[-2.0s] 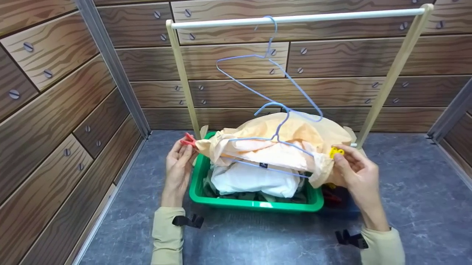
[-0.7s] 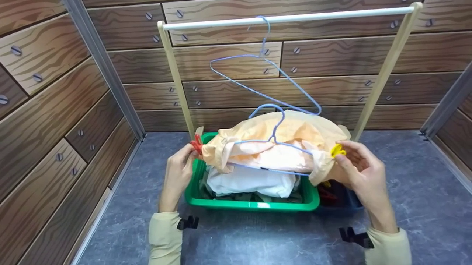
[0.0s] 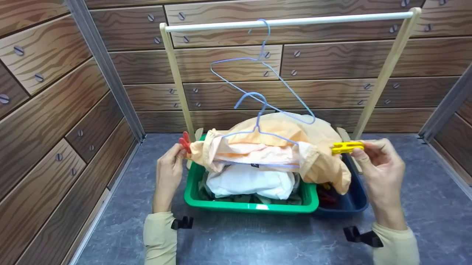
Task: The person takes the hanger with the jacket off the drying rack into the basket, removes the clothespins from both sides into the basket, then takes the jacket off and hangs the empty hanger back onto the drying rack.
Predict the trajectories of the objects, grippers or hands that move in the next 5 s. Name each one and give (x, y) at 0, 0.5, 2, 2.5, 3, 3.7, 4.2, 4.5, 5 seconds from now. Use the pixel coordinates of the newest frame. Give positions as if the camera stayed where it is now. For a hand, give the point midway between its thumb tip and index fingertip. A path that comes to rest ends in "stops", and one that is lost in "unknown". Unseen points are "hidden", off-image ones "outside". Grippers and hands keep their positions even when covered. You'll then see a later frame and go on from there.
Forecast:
yellow clothespin: (347, 147) (363, 158) (341, 203) stops
red clothespin: (185, 143) (173, 139) (181, 141) (183, 140) (184, 135) (189, 130) (235, 132) (295, 136) (360, 162)
blue wire hanger: (257, 144) (242, 133) (250, 135) (255, 131) (258, 136) (259, 137) (252, 138) (257, 138) (256, 137)
peach and light blue jacket: (277, 144) (271, 139) (266, 138) (276, 137) (274, 137) (276, 138) (276, 126) (267, 138) (269, 139)
left hand: (196, 153) (184, 151) (192, 152) (193, 152) (195, 154) (197, 151) stops
right hand: (360, 150) (371, 160) (304, 158) (203, 140) (189, 142) (197, 132) (244, 135) (306, 140) (364, 164)

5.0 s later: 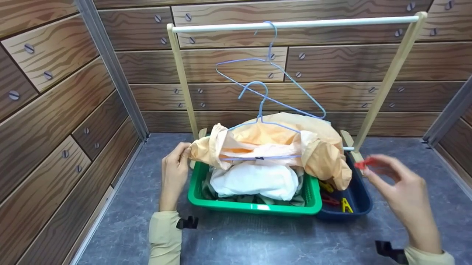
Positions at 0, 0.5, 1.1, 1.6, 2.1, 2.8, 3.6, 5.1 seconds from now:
red clothespin: (364, 164) (360, 183) (354, 203) stops
blue wire hanger: (260, 138) (257, 137) (259, 138) (261, 138) (267, 141) (264, 142) (251, 130) (256, 141)
right hand: (368, 167) (361, 182) (353, 164) (323, 146) (328, 148) (343, 156) (337, 154) unknown

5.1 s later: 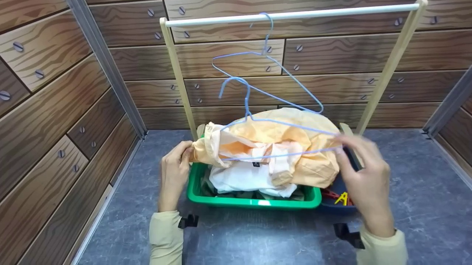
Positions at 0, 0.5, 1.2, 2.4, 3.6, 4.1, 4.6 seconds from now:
blue wire hanger: (254, 136) (259, 148) (259, 150) (273, 147) (281, 144) (287, 140) (287, 139)
left hand: (202, 150) (209, 146) (218, 149) (198, 151) (240, 191) (226, 159) (194, 111)

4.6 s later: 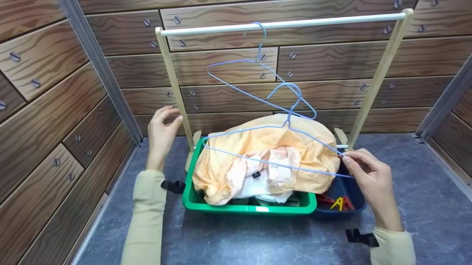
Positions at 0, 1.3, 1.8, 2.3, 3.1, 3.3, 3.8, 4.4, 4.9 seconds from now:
blue wire hanger: (282, 145) (275, 147) (293, 129) (352, 86) (353, 73) (348, 72) (340, 75) (325, 77) (325, 78)
right hand: (347, 160) (341, 160) (362, 148) (413, 117) (415, 94) (410, 89) (400, 89) (379, 101) (379, 104)

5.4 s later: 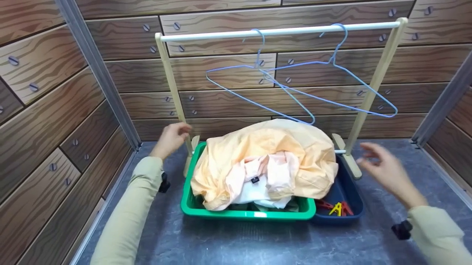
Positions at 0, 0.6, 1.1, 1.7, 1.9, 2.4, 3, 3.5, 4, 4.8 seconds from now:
peach and light blue jacket: (265, 155) (264, 155) (263, 155) (263, 155) (262, 155) (257, 154) (256, 167) (256, 169) (257, 169) (254, 167)
left hand: (199, 135) (236, 148) (241, 148) (237, 145) (237, 144) (229, 135) (224, 166) (225, 180) (220, 192) (215, 197)
right hand: (362, 153) (321, 154) (307, 149) (301, 149) (301, 147) (294, 137) (289, 167) (289, 180) (319, 159) (309, 161)

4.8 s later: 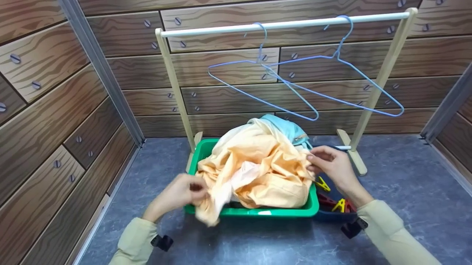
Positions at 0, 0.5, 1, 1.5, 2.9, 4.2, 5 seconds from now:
left hand: (217, 194) (235, 205) (234, 212) (229, 216) (226, 196) (232, 140) (232, 143)
right hand: (312, 158) (292, 175) (295, 175) (295, 183) (289, 172) (293, 142) (297, 141)

